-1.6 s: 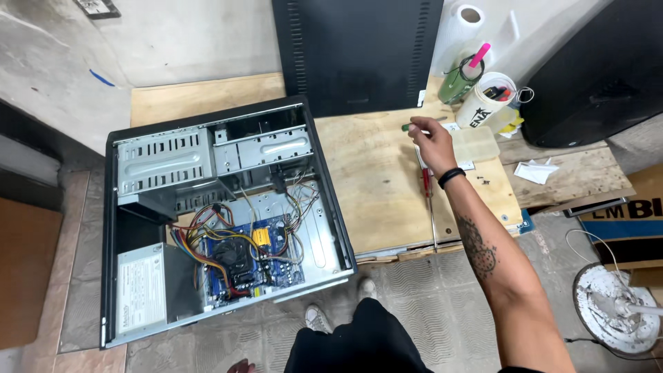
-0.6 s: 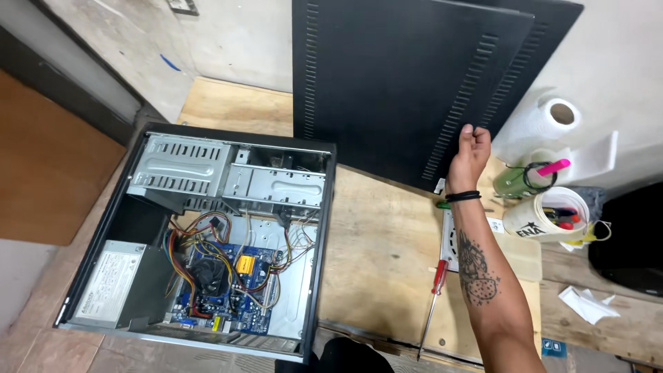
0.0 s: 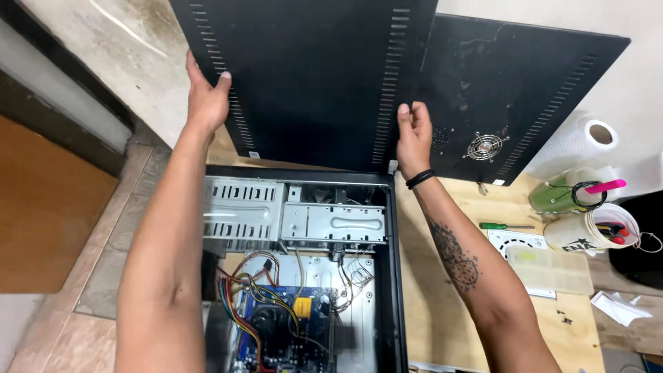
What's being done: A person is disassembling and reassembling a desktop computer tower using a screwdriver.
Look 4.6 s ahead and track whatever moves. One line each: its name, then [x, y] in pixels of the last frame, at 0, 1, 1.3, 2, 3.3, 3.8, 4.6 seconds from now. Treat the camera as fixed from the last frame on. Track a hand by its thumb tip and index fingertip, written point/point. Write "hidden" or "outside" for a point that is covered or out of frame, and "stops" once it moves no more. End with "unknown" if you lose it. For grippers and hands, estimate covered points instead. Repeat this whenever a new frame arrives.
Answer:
plain black side panel: [311, 73] [281, 85] stops
black side panel with fan grille: [502, 98] [502, 98] [481, 104] [556, 97] [327, 210] [258, 369] [274, 278]
left hand: [225, 72]/[186, 50] [243, 79]/[219, 61] [373, 133]/[359, 120] [390, 117]/[372, 88] unknown
right hand: [405, 104]/[405, 115] [433, 142]/[432, 135] [539, 149]/[553, 145] [565, 141]/[575, 125] [637, 226]/[660, 210] [514, 306]/[501, 255] [436, 264]/[424, 231]

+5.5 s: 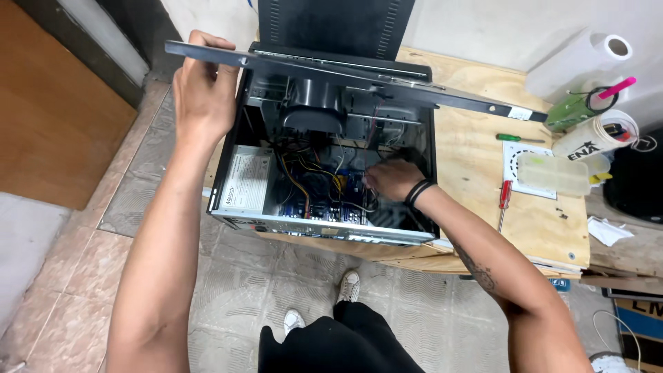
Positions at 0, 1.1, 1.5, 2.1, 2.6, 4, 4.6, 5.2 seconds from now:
black side panel with fan grille: [347, 81] [367, 57] [381, 62] [386, 38] stops
white fan cable connector: hidden [311, 144] [268, 99] [302, 101] [303, 101] [285, 104] [284, 99] [278, 103]
left hand: [236, 49]/[230, 54] [252, 18]/[238, 26] [268, 32]/[237, 39] [288, 138]/[276, 136] [314, 153]/[304, 154] [311, 142]/[308, 143] [307, 143]/[306, 143] [303, 138]/[304, 135]
right hand: [362, 176]/[370, 178] [330, 163]/[320, 162] [305, 133]/[306, 148] [313, 127]/[314, 131] [315, 127]/[311, 125] [315, 128]/[312, 128] [315, 124]/[310, 122] [312, 118]/[305, 118]

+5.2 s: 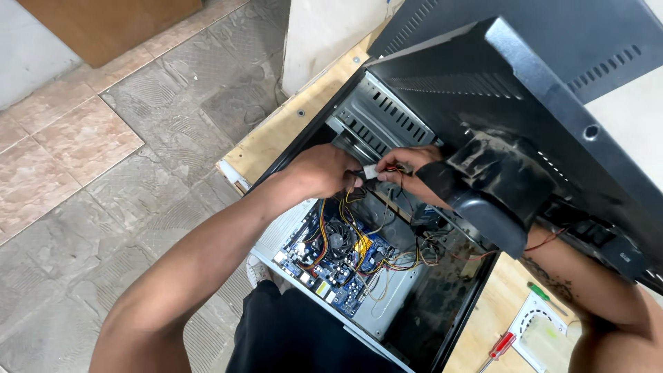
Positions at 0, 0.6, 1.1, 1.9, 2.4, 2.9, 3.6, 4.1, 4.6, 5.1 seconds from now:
black side panel with fan grille: [513, 140] [513, 140] [513, 140] [513, 140] [513, 140] [502, 185] [517, 186] [481, 213] [448, 203] [432, 202]
white fan cable connector: [370, 172] [371, 173] [369, 176] [370, 176] [363, 180] [354, 183] [372, 204] [372, 204] hidden hidden
left hand: [357, 181]/[359, 174] [359, 176]/[361, 168] [362, 181]/[362, 175] [364, 179]/[365, 177] [366, 156]/[357, 146] [454, 115]/[416, 61] [414, 75]/[375, 76] [335, 183]/[343, 138] [288, 167]/[318, 116] [240, 181]/[287, 100]
right hand: [380, 171]/[374, 165] [380, 173]/[372, 166] [375, 177]/[371, 171] [373, 178]/[372, 169] [367, 183]/[365, 171] [368, 189]/[354, 176] [515, 279]/[514, 249] [591, 341]/[556, 316] [574, 353]/[554, 370] outside/[559, 350]

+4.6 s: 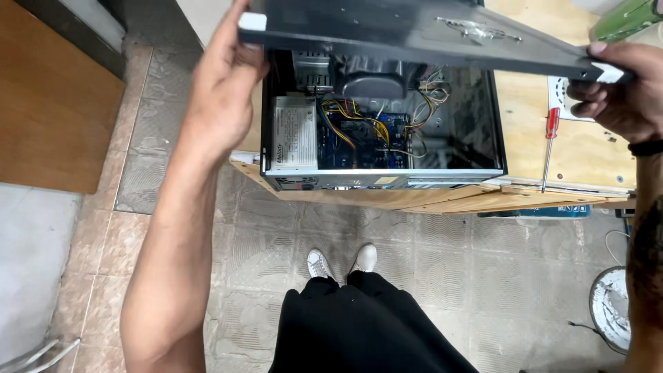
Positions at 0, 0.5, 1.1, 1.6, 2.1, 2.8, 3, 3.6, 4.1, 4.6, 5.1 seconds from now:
black side panel with fan grille: [414, 29] [400, 31] [376, 70] [371, 88] [369, 84] [366, 82] [367, 80] [357, 91] [347, 100] [350, 101] [368, 90]
desktop computer tower: [381, 124] [381, 124] [381, 124] [381, 124] [381, 124] [371, 178] [373, 179] [374, 81] stops
left hand: [261, 53]/[253, 2] [235, 71]/outside [268, 165]/[261, 100] [279, 161]/[273, 112] [314, 175]/[285, 121] [306, 173]/[274, 123] [309, 163]/[275, 121] outside outside outside outside
right hand: [595, 48]/[588, 76] [605, 57]/[576, 48] [492, 142]/[497, 117] [484, 141]/[493, 121] [459, 147]/[479, 115] [466, 167]/[491, 123] [471, 167]/[489, 126] [459, 181]/[478, 136] [453, 182]/[467, 141] [456, 181]/[467, 144] [312, 183]/[301, 146]

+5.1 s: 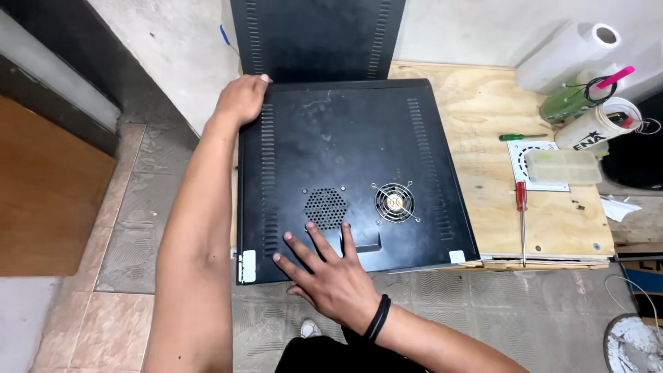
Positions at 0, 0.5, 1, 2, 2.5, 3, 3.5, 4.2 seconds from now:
black side panel with fan grille: [347, 176] [351, 179] [356, 175] [349, 167] [331, 172] stops
desktop computer tower: [347, 181] [347, 181] [363, 275] [356, 271] [345, 274] stops
left hand: [265, 76]/[269, 84] [268, 94]/[269, 84] [274, 275]/[242, 220] [267, 268]/[236, 234] unknown
right hand: [291, 293]/[279, 257] [283, 287]/[277, 254] [459, 244]/[478, 202] [458, 247]/[477, 217] outside [551, 325]/[543, 319] [578, 218]/[573, 209] [579, 217]/[579, 216]

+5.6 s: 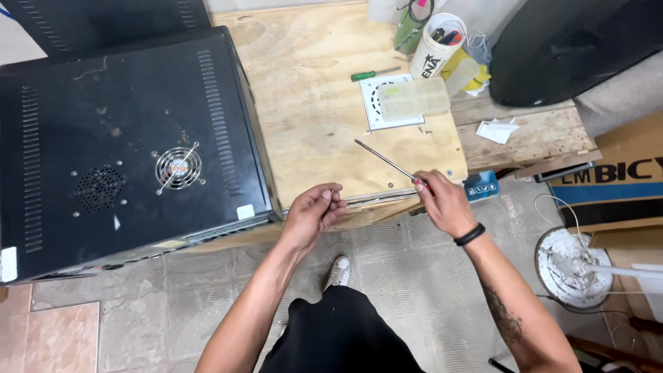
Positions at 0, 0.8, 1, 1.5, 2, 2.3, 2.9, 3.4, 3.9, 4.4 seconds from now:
red-handled screwdriver: [404, 173] [328, 323] [325, 331] [297, 318] [272, 287] [271, 286] [263, 303] [278, 290] [273, 285] [273, 279]
small screw: [335, 195] [260, 289] [256, 295] [262, 247] [254, 208] [255, 205] [257, 202] [256, 199] [256, 194] hidden
left hand: [328, 194]/[340, 186] [252, 287]/[263, 282] [247, 294]/[259, 288] [257, 248]/[269, 242] [250, 212]/[260, 206] [250, 208]/[261, 203] [254, 207]/[266, 204] [253, 203]/[267, 195] stops
right hand: [414, 188]/[411, 176] [344, 344]/[341, 331] [339, 352]/[337, 338] [304, 344]/[305, 332] [279, 310]/[267, 307] [277, 307]/[266, 305] [258, 349]/[277, 306] [281, 322]/[280, 315] [272, 320]/[284, 297] [276, 315]/[278, 300]

